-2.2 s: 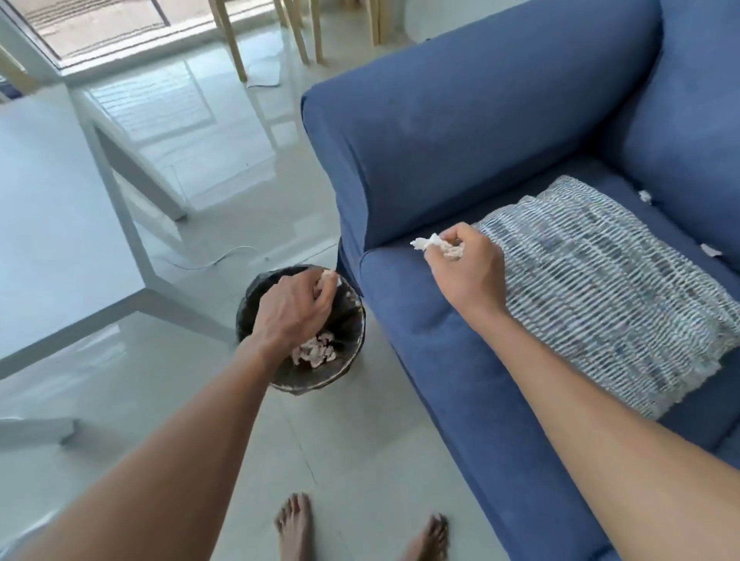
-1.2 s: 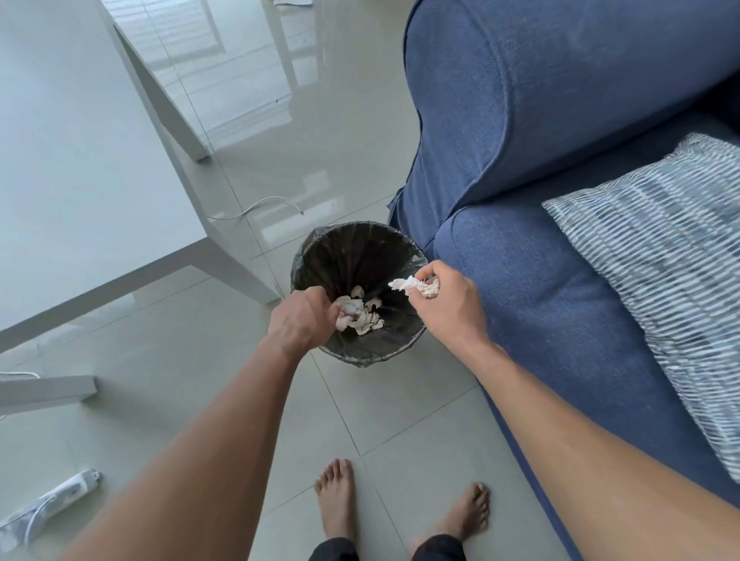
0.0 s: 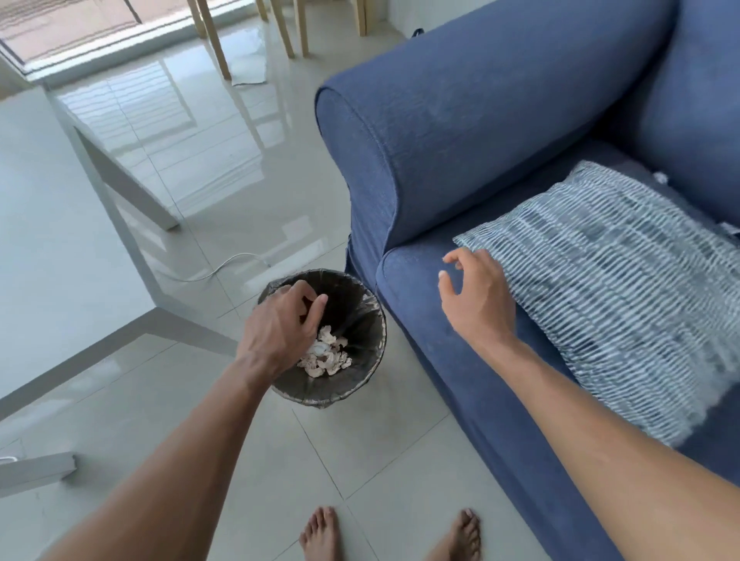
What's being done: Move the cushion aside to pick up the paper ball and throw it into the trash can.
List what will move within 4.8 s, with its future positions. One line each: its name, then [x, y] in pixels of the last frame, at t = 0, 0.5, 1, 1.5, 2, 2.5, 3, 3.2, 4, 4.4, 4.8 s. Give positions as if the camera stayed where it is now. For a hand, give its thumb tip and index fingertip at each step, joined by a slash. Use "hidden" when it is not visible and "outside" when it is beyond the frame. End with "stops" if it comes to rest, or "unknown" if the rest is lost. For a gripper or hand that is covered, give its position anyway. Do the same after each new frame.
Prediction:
crumpled white paper ball: [660, 178] [660, 178] [660, 178] [660, 178] [660, 178] [660, 178] [665, 177] [676, 179] [614, 152] [445, 197] [287, 283]
small white paper ball: [730, 228] [730, 228] [730, 228] [730, 228] [730, 228] outside outside outside [736, 179] [562, 193] [389, 275]
left hand: [325, 293]/[316, 304] [597, 211]/[573, 218] [696, 182]/[677, 179] [657, 180]/[633, 170] [675, 179]/[647, 177] [680, 180]/[651, 181] [679, 173]/[657, 177] [686, 176]/[665, 180] [597, 145]/[585, 168] [439, 192]/[416, 221] [279, 279]/[278, 280]
right hand: [445, 270]/[450, 261] [733, 255]/outside outside [728, 221]/[736, 245] [719, 212]/[719, 232] outside/[733, 242] [737, 225]/[719, 238] [738, 230]/[724, 236] [732, 159]/[717, 196] [542, 185]/[548, 186] [369, 274]/[382, 278]

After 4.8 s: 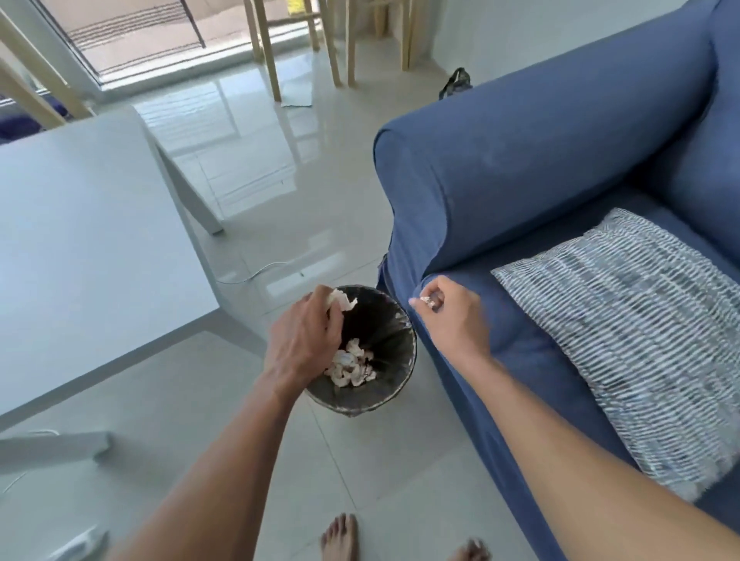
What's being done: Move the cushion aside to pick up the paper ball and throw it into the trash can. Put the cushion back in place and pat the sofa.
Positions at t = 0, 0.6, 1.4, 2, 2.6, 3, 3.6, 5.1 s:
striped cushion: [642, 330] [642, 330] [642, 330] [642, 330] [642, 330] [628, 336] outside outside
crumpled white paper ball: [341, 301] [292, 349] [330, 372] hidden hidden hidden hidden hidden
small white paper ball: [431, 301] [352, 371] hidden hidden hidden hidden hidden hidden
left hand: [336, 296]/[332, 297] [286, 346]/[286, 342] [319, 356]/[304, 324] [417, 303]/[400, 273] [631, 259]/[581, 225] [689, 252]/[601, 257] outside [671, 235]/[662, 221]
right hand: [413, 298]/[424, 303] [359, 342]/[365, 350] [402, 339]/[401, 350] [518, 306]/[532, 288] outside [739, 319]/outside outside outside

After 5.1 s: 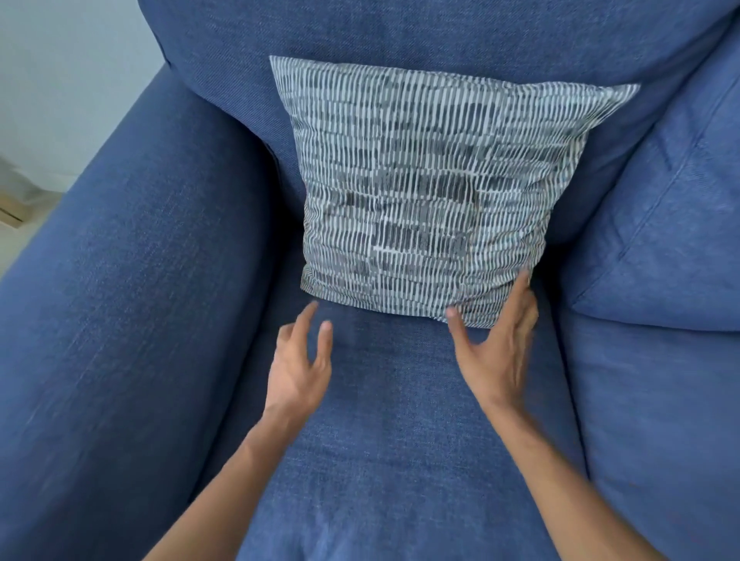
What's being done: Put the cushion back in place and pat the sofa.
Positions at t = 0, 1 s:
left hand: [328, 324]/[317, 300] [345, 430]/[328, 388]
right hand: [452, 307]/[530, 271] [377, 412]/[402, 371]

